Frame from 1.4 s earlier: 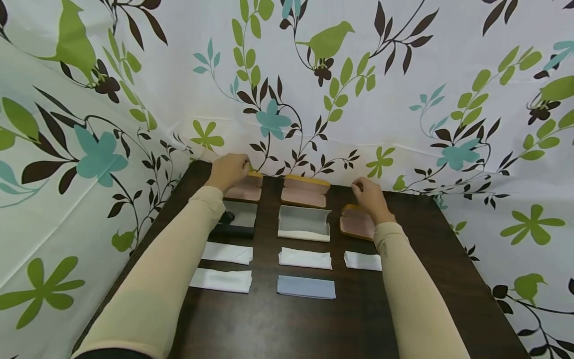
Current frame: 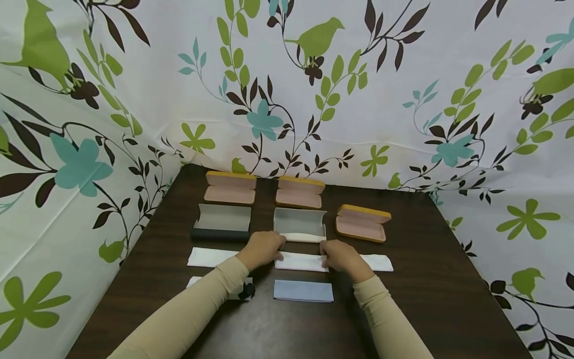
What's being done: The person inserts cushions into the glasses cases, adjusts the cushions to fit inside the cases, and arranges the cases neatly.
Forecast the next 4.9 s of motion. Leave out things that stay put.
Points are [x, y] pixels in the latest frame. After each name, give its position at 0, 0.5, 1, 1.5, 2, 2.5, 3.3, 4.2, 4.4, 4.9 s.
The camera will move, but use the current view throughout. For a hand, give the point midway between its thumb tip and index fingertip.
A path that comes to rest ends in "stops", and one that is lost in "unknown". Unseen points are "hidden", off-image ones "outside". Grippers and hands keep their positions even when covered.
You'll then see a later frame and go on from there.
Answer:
white folded cloth: [300, 262] [301, 262] [300, 262] [300, 254] [299, 247] [299, 239] [299, 233] stops
left hand: [277, 260] [276, 261] [278, 260] [279, 252] [279, 245] [278, 239] [278, 230] [281, 225] stops
right hand: [322, 266] [320, 265] [319, 263] [317, 254] [316, 250] [317, 242] [315, 234] [316, 231] stops

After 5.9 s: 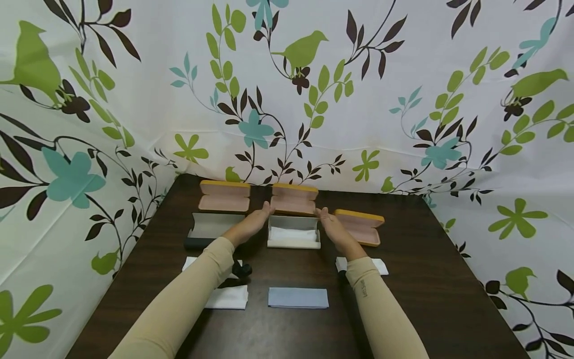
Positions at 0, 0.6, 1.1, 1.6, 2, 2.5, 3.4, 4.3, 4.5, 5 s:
light blue folded cloth: [298, 297] [298, 297] [298, 297] [298, 297] [298, 297] [298, 297] [296, 293] [295, 283] [295, 279] [293, 266]
left hand: [269, 206] [268, 214] [265, 222] [266, 223] [270, 237] [273, 288] [273, 296] [273, 283] [275, 280] [276, 264]
right hand: [317, 210] [318, 220] [319, 229] [319, 229] [313, 238] [313, 291] [315, 298] [312, 288] [313, 283] [310, 269]

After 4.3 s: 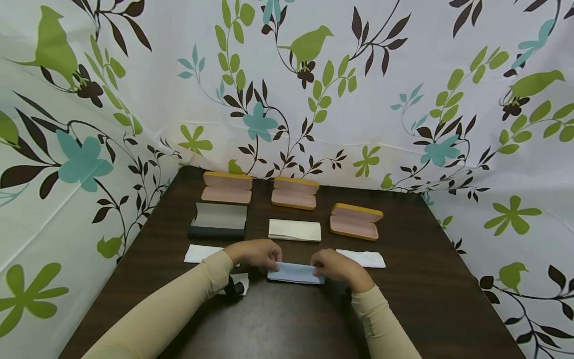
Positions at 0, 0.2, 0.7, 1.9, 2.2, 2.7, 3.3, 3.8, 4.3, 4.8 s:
light blue folded cloth: [295, 273] [296, 270] [294, 257] [291, 223] [291, 216] [292, 206] [290, 199] stops
left hand: [274, 273] [276, 270] [277, 254] [271, 217] [271, 210] [272, 202] [270, 190] [269, 182] stops
right hand: [312, 279] [313, 274] [310, 260] [305, 224] [305, 215] [308, 204] [307, 198] stops

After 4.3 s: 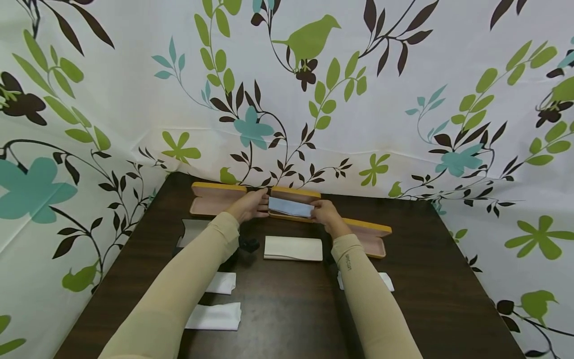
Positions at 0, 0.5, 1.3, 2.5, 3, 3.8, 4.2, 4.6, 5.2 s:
orange glasses case: [295, 200] [295, 200] [295, 200] [293, 203] [292, 207] [292, 213] [290, 215] [291, 215] [286, 216]
left hand: [265, 193] [264, 193] [267, 199] [272, 183] [269, 187] [268, 201] [269, 201] [263, 196] [232, 202]
right hand: [309, 208] [312, 207] [313, 207] [318, 191] [318, 193] [313, 210] [316, 209] [319, 208] [299, 208]

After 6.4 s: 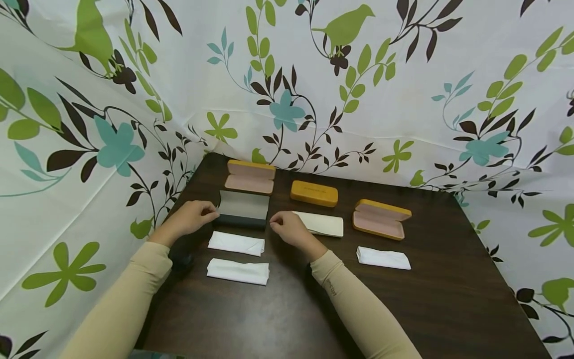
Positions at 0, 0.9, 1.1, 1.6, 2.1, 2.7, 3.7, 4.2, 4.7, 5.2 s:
white folded cloth: [237, 243] [234, 243] [234, 244] [233, 244] [234, 246] [236, 244] [238, 235] [237, 232] [239, 229] [240, 226]
left hand: [212, 217] [217, 237] [215, 241] [212, 242] [212, 244] [212, 242] [213, 233] [215, 230] [215, 226] [215, 222]
right hand: [267, 226] [255, 248] [256, 249] [255, 249] [254, 250] [255, 247] [257, 239] [258, 236] [259, 233] [258, 231]

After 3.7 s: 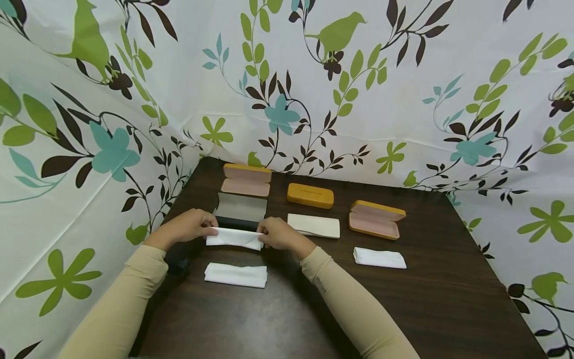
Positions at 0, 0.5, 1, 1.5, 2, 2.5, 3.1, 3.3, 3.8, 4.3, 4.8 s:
white folded cloth: [235, 238] [235, 235] [236, 232] [237, 229] [236, 226] [237, 223] [237, 220] [237, 219] [237, 216] stops
left hand: [210, 237] [212, 233] [212, 230] [212, 226] [213, 222] [213, 220] [213, 216] [213, 215] [214, 212] stops
right hand: [254, 242] [255, 239] [256, 236] [255, 233] [255, 230] [256, 228] [255, 224] [255, 223] [256, 219] [257, 215] [260, 216]

